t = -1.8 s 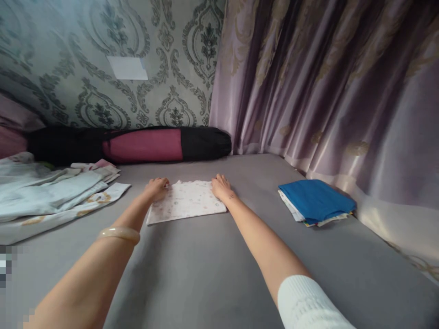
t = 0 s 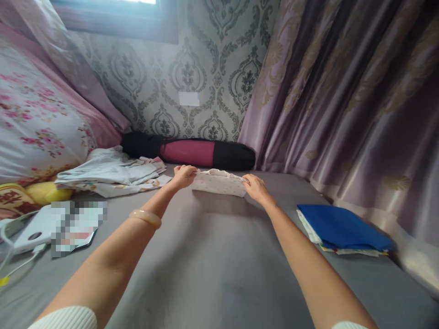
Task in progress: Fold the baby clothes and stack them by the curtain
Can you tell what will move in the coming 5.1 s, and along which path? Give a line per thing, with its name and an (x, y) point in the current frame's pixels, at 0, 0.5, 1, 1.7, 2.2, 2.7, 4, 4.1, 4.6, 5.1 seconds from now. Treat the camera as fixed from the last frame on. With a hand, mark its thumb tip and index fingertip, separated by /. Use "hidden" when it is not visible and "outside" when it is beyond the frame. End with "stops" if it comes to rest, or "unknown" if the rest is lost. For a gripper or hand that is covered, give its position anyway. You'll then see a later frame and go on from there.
white baby garment with small pink print: (219, 183) (217, 200) (215, 208) (215, 214) stops
left hand: (194, 174)/(198, 174) (188, 199)/(194, 198) (184, 214)/(192, 214) (183, 223)/(188, 223) (214, 209)/(215, 203) (215, 209)/(216, 202) (198, 202)/(196, 195) (197, 201)/(194, 195) (195, 202)/(193, 196) (205, 206)/(203, 199)
right hand: (244, 182)/(240, 180) (245, 204)/(240, 203) (244, 222)/(238, 221) (248, 232)/(240, 230) (219, 209)/(217, 200) (218, 211)/(217, 201) (234, 207)/(239, 200) (235, 207)/(240, 199) (235, 208)/(239, 201) (228, 208)/(232, 200)

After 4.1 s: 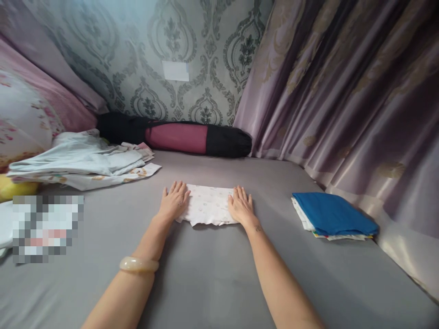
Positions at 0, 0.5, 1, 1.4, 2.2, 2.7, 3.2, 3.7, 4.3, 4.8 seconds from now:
left hand: (189, 192)/(186, 185) (187, 193)/(185, 186) (198, 196)/(196, 189) (198, 197)/(197, 189) (208, 202)/(205, 193) (185, 183)/(188, 186) (167, 182)/(169, 182) (165, 183)/(165, 182) (163, 184)/(162, 183) (161, 184)/(161, 182)
right hand: (230, 197)/(235, 189) (230, 198)/(234, 190) (222, 198)/(227, 189) (222, 199)/(227, 190) (216, 201)/(219, 191) (209, 199)/(212, 189) (200, 198)/(206, 189) (192, 198)/(197, 189) (188, 198)/(194, 188) (180, 196)/(185, 186)

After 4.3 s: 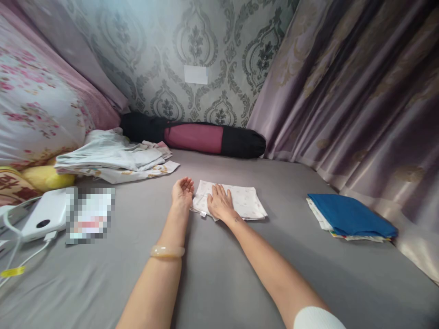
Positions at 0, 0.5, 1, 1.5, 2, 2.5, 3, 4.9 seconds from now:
right hand: (210, 195)/(213, 186) (202, 193)/(205, 184) (201, 192)/(204, 183) (194, 192)/(197, 184) (206, 191)/(209, 183) unknown

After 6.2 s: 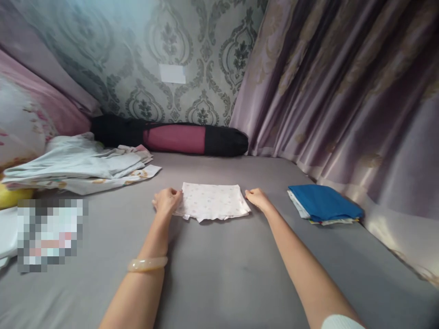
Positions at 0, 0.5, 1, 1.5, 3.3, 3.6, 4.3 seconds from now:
white baby garment with small pink print: (211, 201) (213, 202) (214, 204) (238, 200) (328, 197) (323, 201) (324, 199)
left hand: (180, 191)/(177, 195) (187, 195)/(181, 196) (189, 194)/(182, 194) (217, 182)/(209, 183) (307, 196)/(298, 199) (298, 195)/(292, 193) (314, 225)/(321, 214)
right hand: (245, 191)/(245, 200) (239, 195)/(239, 200) (240, 197)/(240, 201) (260, 193)/(259, 195) (358, 190)/(354, 189) (353, 193)/(350, 192) (340, 198)/(337, 199)

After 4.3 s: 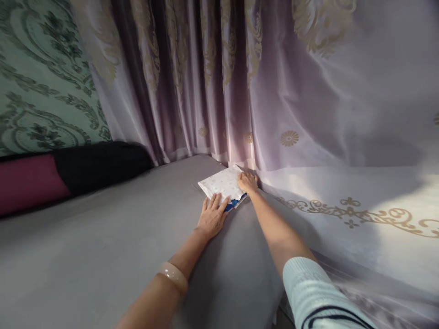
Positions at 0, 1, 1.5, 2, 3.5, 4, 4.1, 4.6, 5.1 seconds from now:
left hand: (226, 213)/(229, 198) (107, 253)/(111, 238) (55, 276)/(58, 261) (49, 279)/(54, 262) unknown
right hand: (240, 175)/(241, 175) (211, 183)/(219, 177) (210, 185)/(212, 179) (168, 218)/(169, 209) (92, 284)/(104, 257) (91, 283)/(103, 258) (91, 283)/(102, 259) (91, 284)/(100, 260) (90, 284)/(98, 261)

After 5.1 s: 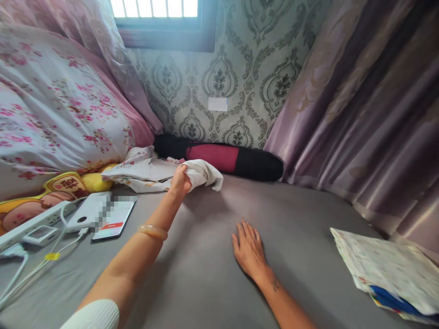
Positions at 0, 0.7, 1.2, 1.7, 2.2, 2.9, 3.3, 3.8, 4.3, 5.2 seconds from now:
plain white baby garment: (198, 175) (234, 205) (235, 212) (243, 215) (249, 227) (256, 224) (260, 221) (259, 218) (258, 218) (258, 221)
left hand: (188, 163)/(188, 163) (237, 187)/(236, 189) (256, 200)/(248, 204) (251, 202)/(250, 201) (253, 204)/(252, 207) (255, 203)/(252, 208) (261, 228)/(256, 231) (253, 226)/(252, 211) (240, 218)/(247, 214) (245, 204)/(245, 198)
right hand: (235, 236)/(237, 225) (257, 221)/(252, 213) (259, 219)/(256, 213) (277, 213)/(273, 209) (262, 224)/(258, 219) (281, 207)/(277, 211) (288, 206)/(284, 210) (286, 205)/(281, 211) (285, 206)/(281, 210) (281, 208)/(278, 214)

